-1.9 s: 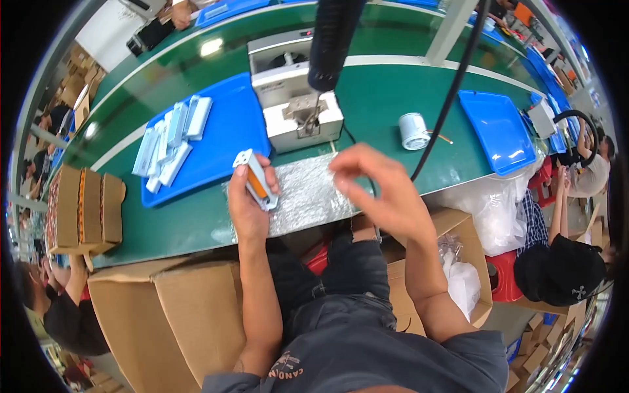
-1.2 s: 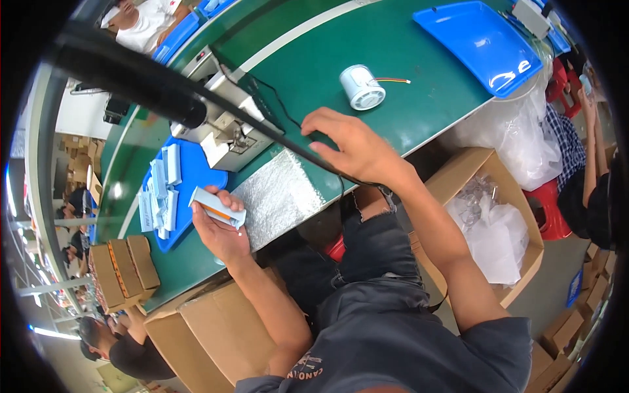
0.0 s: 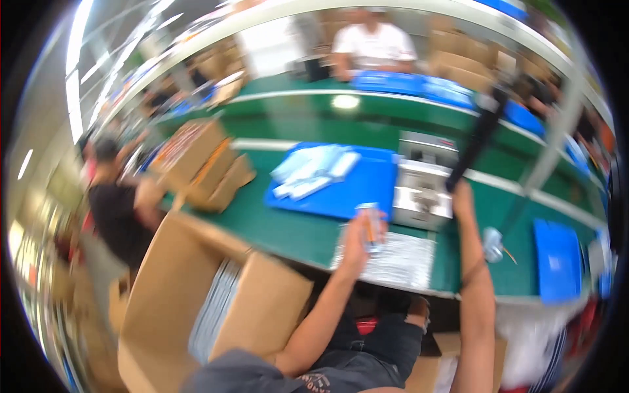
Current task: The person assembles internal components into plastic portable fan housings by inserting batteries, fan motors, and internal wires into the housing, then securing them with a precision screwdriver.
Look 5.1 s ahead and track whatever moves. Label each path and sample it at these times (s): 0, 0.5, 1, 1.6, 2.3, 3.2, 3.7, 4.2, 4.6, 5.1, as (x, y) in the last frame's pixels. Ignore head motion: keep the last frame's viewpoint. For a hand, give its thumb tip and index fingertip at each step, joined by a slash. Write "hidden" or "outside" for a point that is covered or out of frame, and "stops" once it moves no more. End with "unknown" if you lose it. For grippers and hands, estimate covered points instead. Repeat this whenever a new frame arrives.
light blue plastic fan handle housing: (371, 227) (386, 228) (367, 229) (363, 226) (369, 221) (377, 230) (375, 231) (369, 229) (363, 227) (390, 246)
orange battery with wire lead: (371, 230) (386, 231) (364, 231) (360, 229) (369, 224) (376, 232) (374, 232) (366, 232) (362, 229) (389, 251)
thin metal screwdriver tool: hidden hidden hidden hidden hidden hidden (464, 231) (497, 213) (463, 290) (426, 239)
left hand: (362, 211)/(381, 216) (380, 210)/(398, 219) (353, 214)/(366, 214) (355, 205)/(372, 209) (362, 204)/(380, 211) (372, 212)/(387, 219) (370, 213)/(385, 220) (360, 211)/(376, 217) (355, 209)/(369, 210) (394, 232)/(402, 228)
right hand: (447, 189)/(448, 177) (458, 182)/(456, 178) (435, 184)/(435, 183) (434, 198)/(434, 189) (442, 224)/(449, 220) (463, 236)/(468, 235) (470, 227)/(466, 224) (505, 220)/(503, 216) (473, 304)/(471, 297) (430, 247)/(429, 243)

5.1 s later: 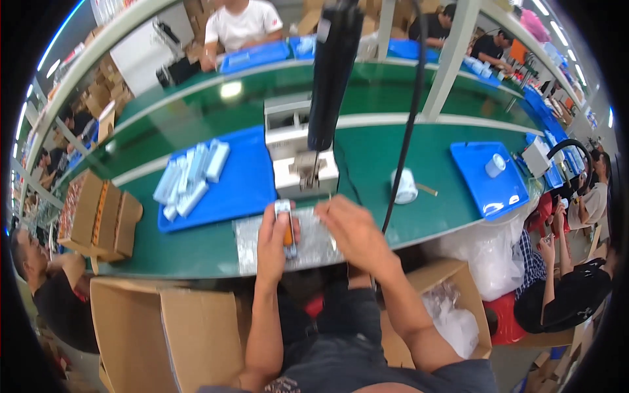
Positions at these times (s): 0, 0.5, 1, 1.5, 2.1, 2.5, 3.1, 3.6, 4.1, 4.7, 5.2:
light blue plastic fan handle housing: (286, 228) (291, 223) (293, 223) (290, 226) (285, 223) (287, 221) (281, 230) (289, 216) (287, 218) stops
orange battery with wire lead: (287, 233) (291, 221) (293, 220) (289, 222) (284, 219) (287, 218) (281, 235) (291, 215) (288, 218) (286, 219) (283, 218)
thin metal screwdriver tool: (319, 208) (330, 204) (320, 214) (320, 216) (328, 228) (343, 196) (306, 219) (302, 193) (304, 183) (298, 175) (299, 180)
left hand: (284, 212)/(294, 203) (293, 211)/(297, 197) (295, 211)/(298, 198) (294, 212)/(295, 198) (287, 210)/(288, 195) (289, 211)/(290, 196) (283, 221)/(279, 202) (303, 213)/(296, 196) (304, 215)/(294, 200) (300, 216)/(290, 198) (298, 213)/(286, 194)
right hand: (327, 216)/(325, 211) (324, 206)/(316, 200) (313, 215)/(305, 206) (304, 214)/(299, 203) (322, 205)/(316, 182) (320, 199)/(310, 195) (284, 221)/(283, 212) (294, 199)/(292, 195) (296, 184)/(296, 189) (290, 174)/(291, 184) (291, 179)/(290, 184)

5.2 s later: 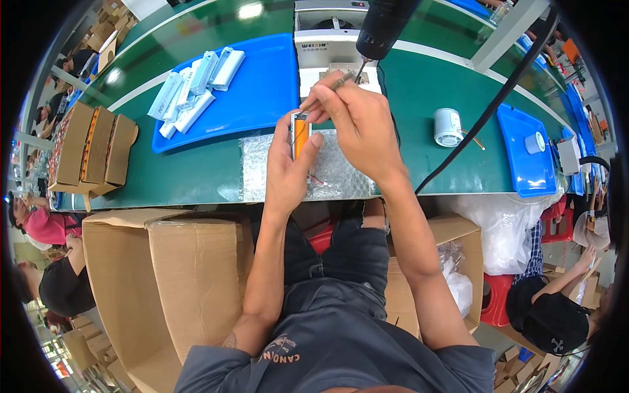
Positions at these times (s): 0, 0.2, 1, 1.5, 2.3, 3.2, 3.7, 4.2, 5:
light blue plastic fan handle housing: (300, 140) (301, 142) (320, 153) (347, 171) (316, 150) (318, 143) (319, 141) (314, 144) (295, 134)
orange battery with wire lead: (300, 140) (301, 138) (315, 152) (346, 170) (316, 153) (320, 150) (320, 149) (313, 148) (297, 140)
thin metal screwdriver tool: (328, 93) (338, 104) (394, 119) (394, 98) (361, 122) (364, 110) (367, 107) (360, 122) (334, 176)
left hand: (319, 134)/(307, 111) (316, 133)/(310, 115) (293, 145)/(308, 128) (343, 171)/(344, 160) (313, 139)/(326, 134) (305, 128)/(319, 134) (306, 129)/(316, 130) (296, 123)/(318, 127) (278, 119)/(303, 116)
right hand: (320, 89)/(316, 97) (325, 107)/(324, 107) (423, 123)/(387, 89) (423, 91)/(380, 71) (359, 118)/(361, 99) (388, 82)/(366, 95) (393, 74)/(371, 95) (375, 108)/(362, 108) (338, 178)/(336, 169)

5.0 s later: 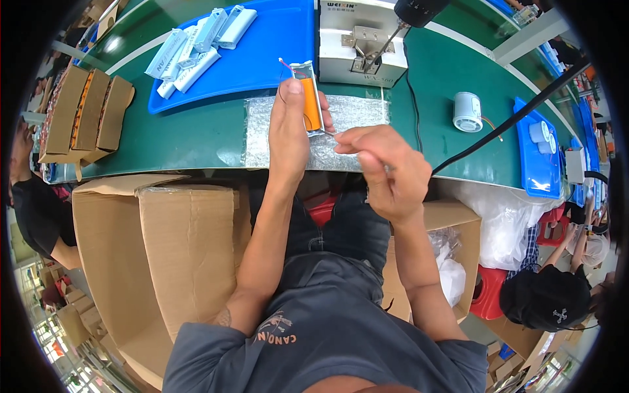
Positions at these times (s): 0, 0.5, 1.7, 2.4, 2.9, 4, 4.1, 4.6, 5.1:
light blue plastic fan handle housing: (308, 98) (315, 95) (312, 97) (317, 106) (320, 107) (353, 112) (353, 112) (338, 104) (336, 106)
orange battery with wire lead: (310, 104) (320, 112) (312, 103) (322, 120) (325, 120) (355, 108) (354, 108) (339, 101) (336, 102)
thin metal screwdriver tool: (352, 146) (342, 151) (334, 151) (331, 152) (332, 148) (457, 125) (449, 126) (431, 90) (419, 117)
left hand: (291, 80)/(317, 80) (313, 74)/(322, 83) (333, 75)/(331, 86) (325, 66)/(324, 92) (328, 67)/(327, 92) (345, 123)/(353, 102) (347, 126)/(356, 101) (343, 101)/(347, 92) (340, 105)/(343, 93)
right hand: (357, 149)/(355, 139) (358, 167)/(356, 157) (346, 166)/(348, 162) (342, 168)/(345, 163) (341, 163)/(344, 156) (459, 119)/(432, 94) (456, 121)/(435, 99) (430, 137)/(419, 106) (415, 112)/(399, 110)

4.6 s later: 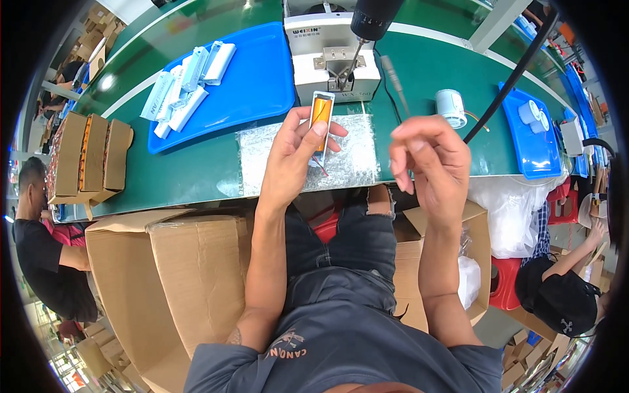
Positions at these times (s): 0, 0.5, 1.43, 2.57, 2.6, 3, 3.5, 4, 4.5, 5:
light blue plastic fan handle housing: (320, 126) (319, 128) (314, 129) (322, 132) (323, 131) (325, 128) (339, 145) (343, 148) (344, 146) (330, 144)
orange battery with wire lead: (320, 123) (318, 124) (310, 130) (320, 134) (321, 133) (323, 131) (340, 144) (345, 148) (347, 147) (335, 149)
thin metal screwdriver tool: (400, 98) (392, 128) (364, 123) (340, 106) (341, 105) (343, 108) (362, 111) (366, 109) (365, 106) (418, 134)
left hand: (323, 123)/(327, 113) (323, 126)/(325, 113) (327, 133)/(319, 117) (336, 136)/(323, 124) (337, 137)/(324, 124) (342, 126)/(332, 120) (323, 106)/(352, 137) (331, 106)/(349, 143) (332, 106)/(350, 140) (307, 107)/(343, 133)
right hand: (406, 144)/(392, 116) (386, 123)/(373, 123) (344, 121)/(343, 112) (419, 50)/(360, 76) (419, 48)/(361, 75) (414, 49)/(361, 84) (447, 54)/(383, 84) (442, 41)/(391, 73) (428, 32)/(393, 62) (486, 47)/(450, 92)

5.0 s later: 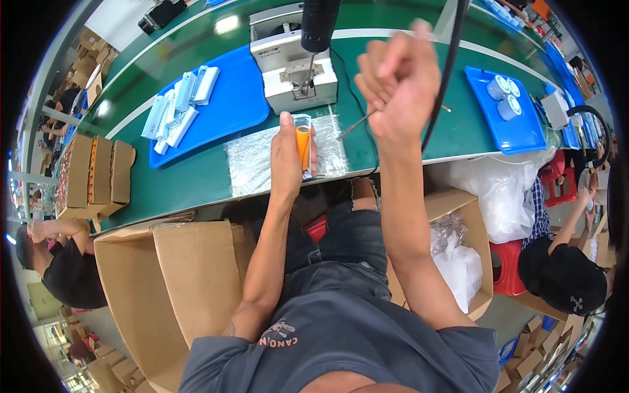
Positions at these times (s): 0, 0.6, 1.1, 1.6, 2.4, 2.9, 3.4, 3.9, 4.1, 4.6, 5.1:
light blue plastic fan handle housing: (304, 145) (311, 145) (277, 135) (275, 144) (272, 151) (280, 146) (272, 149) (277, 146) (275, 143) (275, 142) (265, 140)
orange battery with wire lead: (304, 147) (306, 145) (303, 210) (393, 152) (496, 119) (376, 75) (376, 101) (361, 107) stops
thin metal screwdriver tool: (364, 120) hidden hidden (413, 189) hidden hidden hidden (460, 146) hidden hidden hidden
black corded electric screwdriver: (320, 23) (320, 23) (320, 23) (320, 23) (320, 23) (320, 23) (320, 23) (320, 23) (320, 23) (320, 23) (351, 15)
left hand: (279, 115)/(315, 135) (291, 117)/(320, 132) (249, 118)/(285, 119) (255, 129)/(286, 132) (252, 121)/(279, 143) (246, 118)/(288, 137) (243, 123)/(279, 138) (246, 119)/(287, 136) (242, 117)/(286, 130) (245, 114)/(286, 124) (238, 115)/(274, 123)
right hand: (413, 31)/(386, 78) (310, 141)/(311, 130) (319, 234)/(327, 213) (448, 172)/(450, 132) (518, 136)/(507, 92) (394, 79)/(402, 59) (390, 119)/(389, 85) (450, 78)/(451, 81) (451, 72)/(455, 74) (401, 94)/(381, 55) outside

